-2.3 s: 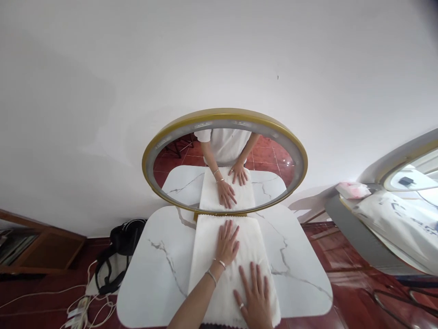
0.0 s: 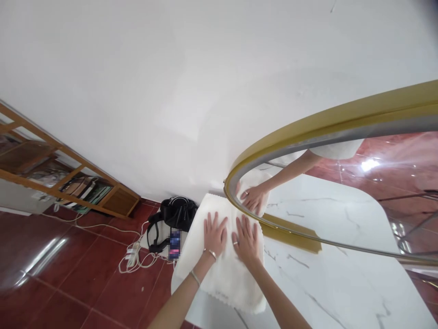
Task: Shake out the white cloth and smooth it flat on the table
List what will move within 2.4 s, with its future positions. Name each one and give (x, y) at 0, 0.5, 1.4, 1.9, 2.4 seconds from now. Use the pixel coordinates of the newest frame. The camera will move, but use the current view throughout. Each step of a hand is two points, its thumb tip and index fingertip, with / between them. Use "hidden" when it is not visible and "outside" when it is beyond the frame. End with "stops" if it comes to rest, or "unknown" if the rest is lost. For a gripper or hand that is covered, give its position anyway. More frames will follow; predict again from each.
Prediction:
white cloth: (226, 249) (221, 237) (247, 279) (247, 277) (244, 284)
left hand: (220, 230)/(226, 219) (214, 230)/(212, 215) (235, 286)/(234, 266) (233, 283)/(233, 263) (232, 287)/(231, 267)
right hand: (235, 232)/(237, 218) (230, 219)/(227, 210) (246, 302)/(244, 277) (241, 296)/(241, 273) (243, 304)/(240, 282)

